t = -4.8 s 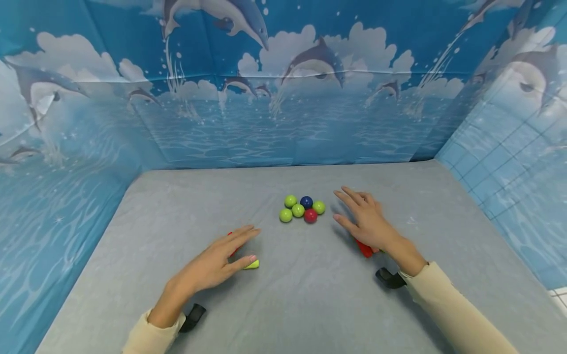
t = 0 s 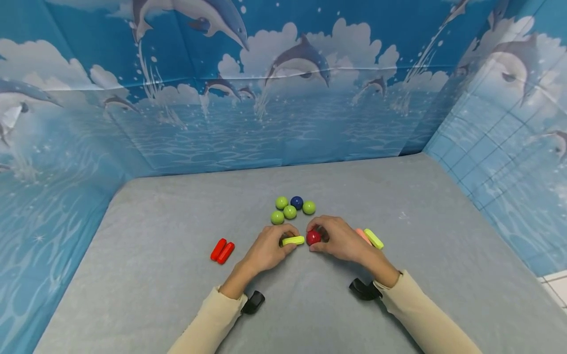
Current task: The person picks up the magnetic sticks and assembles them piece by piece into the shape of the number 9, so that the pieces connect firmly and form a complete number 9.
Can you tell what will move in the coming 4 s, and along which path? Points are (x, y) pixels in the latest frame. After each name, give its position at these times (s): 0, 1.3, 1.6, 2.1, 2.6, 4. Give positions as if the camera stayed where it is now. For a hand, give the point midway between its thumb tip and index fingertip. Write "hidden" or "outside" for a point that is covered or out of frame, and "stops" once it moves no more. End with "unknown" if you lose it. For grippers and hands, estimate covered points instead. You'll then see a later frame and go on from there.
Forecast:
green magnetic ball: (277, 217) (277, 217) (277, 217) (278, 219) (276, 222) (281, 233)
left hand: (307, 242) (308, 242) (293, 224) (290, 217) (286, 223) (292, 233)

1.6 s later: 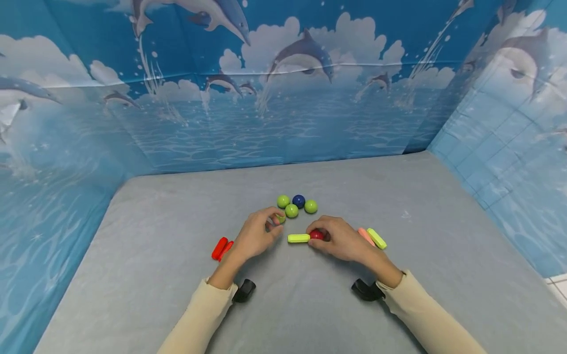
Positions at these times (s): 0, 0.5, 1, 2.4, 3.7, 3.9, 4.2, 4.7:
green magnetic ball: (280, 217) (279, 217) (276, 220) (282, 231) stops
left hand: (294, 222) (291, 215) (287, 221) (293, 231) (261, 228) (251, 233) (239, 240) (235, 243)

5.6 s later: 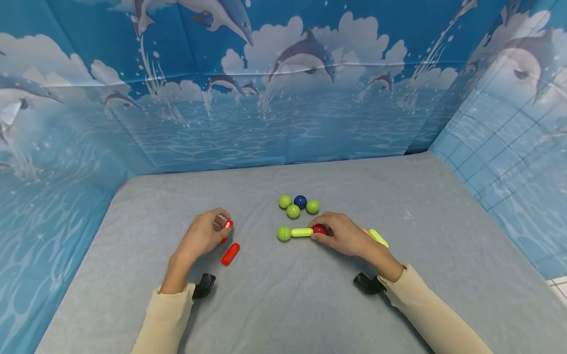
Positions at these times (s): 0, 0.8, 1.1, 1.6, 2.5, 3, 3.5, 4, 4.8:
red magnetic stick: (227, 230) (261, 236) (272, 246) (281, 250) stops
green magnetic ball: (313, 206) (313, 206) (313, 206) (313, 206) (313, 206) (313, 206) (312, 206) (313, 207) (315, 220)
left hand: (240, 226) (273, 233) (285, 236) (292, 236) stops
right hand: (319, 233) (318, 233) (318, 233) (318, 232) (318, 227) (324, 207) (319, 205) (319, 206) (321, 222)

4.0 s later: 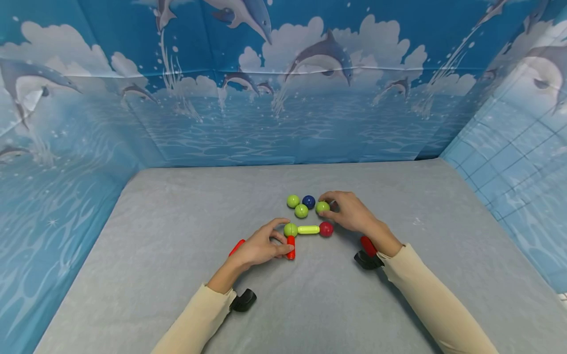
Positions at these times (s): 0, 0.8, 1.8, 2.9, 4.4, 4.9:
green magnetic ball: (322, 208) (325, 221) (302, 265) (294, 269) stops
left hand: (301, 234) (300, 235) (300, 234) (301, 235) (305, 241) (308, 257)
right hand: (328, 208) (331, 224) (309, 269) (318, 264) (392, 242) (392, 244)

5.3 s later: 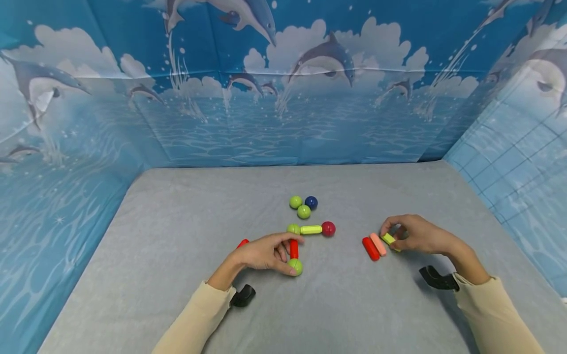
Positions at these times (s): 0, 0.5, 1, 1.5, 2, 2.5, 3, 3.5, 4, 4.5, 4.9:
yellow-green magnetic stick: (392, 242) (386, 231) (371, 231) (358, 235) (335, 248) (319, 261) (316, 263) stops
left hand: (309, 258) (309, 258) (309, 257) (309, 258) (308, 263) (309, 268) (309, 270) stops
right hand: (394, 244) (390, 232) (376, 232) (361, 237) (339, 249) (324, 260) (319, 262) (320, 268) (325, 251) (328, 210) (319, 202)

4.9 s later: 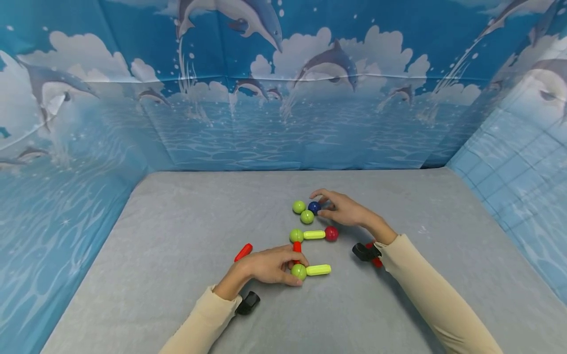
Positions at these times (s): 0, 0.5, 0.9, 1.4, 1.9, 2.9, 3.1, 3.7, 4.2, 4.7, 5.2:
dark blue magnetic ball: (315, 207) (316, 207) (321, 209) (337, 213) (348, 227) (340, 263) (338, 267) stops
pink magnetic stick: (382, 248) (382, 248) (382, 248) (382, 248) (382, 248) (382, 248) (382, 248) (384, 248) (386, 248) (388, 248) (373, 235)
right hand: (323, 206) (324, 208) (327, 207) (340, 214) (352, 230) (343, 270) (342, 271) (364, 253) (383, 242) (389, 249) (377, 236)

